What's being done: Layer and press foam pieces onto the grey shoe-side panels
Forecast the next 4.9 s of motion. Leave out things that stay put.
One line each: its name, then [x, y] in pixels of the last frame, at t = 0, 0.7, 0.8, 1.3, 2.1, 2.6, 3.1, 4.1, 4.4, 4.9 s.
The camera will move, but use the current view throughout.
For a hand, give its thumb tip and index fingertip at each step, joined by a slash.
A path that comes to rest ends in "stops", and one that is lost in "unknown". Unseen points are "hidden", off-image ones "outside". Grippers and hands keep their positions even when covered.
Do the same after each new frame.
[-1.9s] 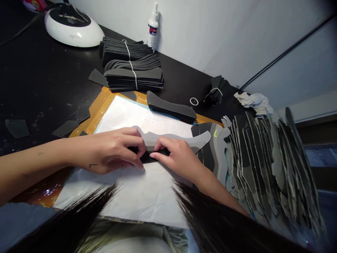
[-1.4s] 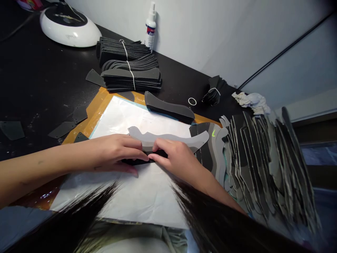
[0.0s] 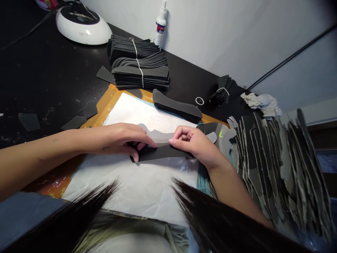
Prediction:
left hand: [143, 154]/[155, 150] [141, 160]/[134, 161] [141, 161]/[134, 162] [140, 156]/[136, 160] [139, 155]/[136, 162] [137, 157]/[146, 160] [137, 158]/[147, 162] [143, 161]/[157, 163] [143, 159]/[156, 161] [144, 159]/[161, 161]
right hand: [165, 144]/[175, 143] [164, 150]/[176, 146] [166, 151]/[176, 146] [173, 151]/[179, 149] [181, 148]/[179, 147] [171, 149]/[178, 151] [170, 156]/[180, 157] [170, 154]/[178, 154] stops

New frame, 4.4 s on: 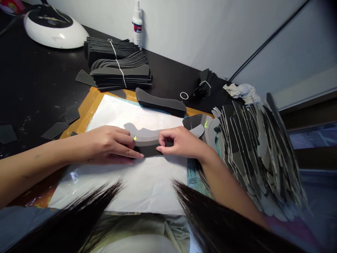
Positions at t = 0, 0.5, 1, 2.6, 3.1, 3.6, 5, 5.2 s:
black foam strip: [151, 150] [151, 150] [153, 150] [156, 151] [157, 150] [157, 151] [159, 147] [160, 147]
left hand: [132, 157]/[145, 158] [132, 158]/[150, 157] [144, 155]/[143, 156] [153, 149]/[157, 145] [154, 149]/[155, 146] unknown
right hand: [159, 149]/[165, 148] [160, 149]/[165, 148] [160, 149]/[164, 149] [162, 148]/[167, 148] [161, 151]/[168, 147] [163, 149]/[169, 146] [167, 146]/[170, 146] [169, 149]/[173, 148]

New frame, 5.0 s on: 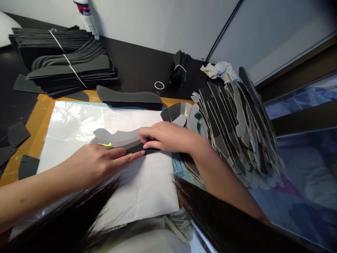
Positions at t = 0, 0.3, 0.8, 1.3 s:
right hand: [147, 145]/[150, 145] [149, 148]/[153, 146] [155, 149]/[157, 149] [154, 152]/[151, 149]

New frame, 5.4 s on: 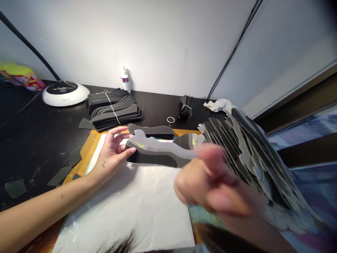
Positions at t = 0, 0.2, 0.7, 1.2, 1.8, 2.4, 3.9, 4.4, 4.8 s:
grey shoe-side panel with yellow logo: [161, 148] [154, 147] [152, 144] [152, 145] [146, 149] [142, 143] [193, 151] [193, 154] [194, 162]
black foam strip: [155, 160] [147, 160] [145, 159] [146, 161] [140, 166] [133, 161] [183, 160] [183, 166] [183, 173]
left hand: [136, 148]/[126, 131] [135, 147]/[125, 129] [141, 149]/[137, 161] [141, 153]/[139, 173] [144, 164]/[137, 177] [132, 149]/[122, 167] unknown

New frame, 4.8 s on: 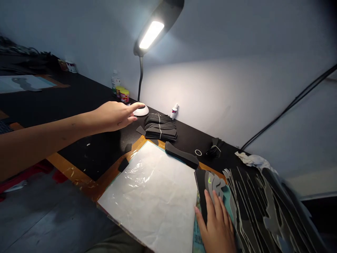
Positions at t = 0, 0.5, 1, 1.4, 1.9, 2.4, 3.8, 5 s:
grey and white shoe-side panel with yellow logo: [104, 115] [122, 137] [122, 143] [113, 124] [153, 181] [153, 182] [156, 181] [156, 191]
grey and white shoe-side panel with yellow logo: [104, 115] [121, 135] stops
left hand: [140, 121]/[144, 107] [123, 155]/[134, 146] [124, 156]/[127, 149] [128, 127]/[130, 123] [184, 178]/[194, 167] [163, 140]/[162, 139] [159, 168]/[160, 165] [156, 182]/[155, 184]
right hand: [197, 207]/[204, 192] [198, 207]/[204, 192] [198, 206]/[204, 192] [199, 206]/[205, 191] [203, 202]/[208, 184] [167, 192]/[170, 179] [185, 153]/[182, 152] [185, 152]/[182, 148]

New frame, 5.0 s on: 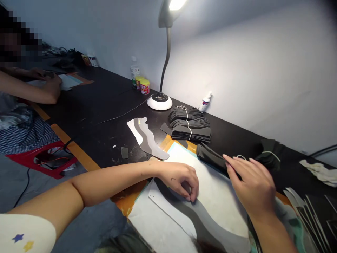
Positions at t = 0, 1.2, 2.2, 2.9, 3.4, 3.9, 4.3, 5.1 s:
grey and white shoe-side panel with yellow logo: [194, 214] [207, 204] [199, 200] [204, 195] [197, 187] stops
black foam strip: [218, 157] [220, 161] [220, 163] [239, 159] [210, 190] [190, 202] [186, 202] [185, 200]
left hand: [192, 203]/[192, 206] [203, 189]/[206, 181] [192, 192]/[188, 181] [201, 188]/[192, 182] [197, 175]/[193, 170] [178, 188]/[174, 185] [173, 188]/[171, 189] [171, 189]/[169, 188]
right hand: [229, 164]/[224, 158] [227, 165]/[220, 154] [228, 166]/[220, 157] [245, 163]/[237, 149] [215, 188]/[209, 180] [193, 197]/[194, 202] [190, 198]/[190, 203] [189, 198]/[189, 202]

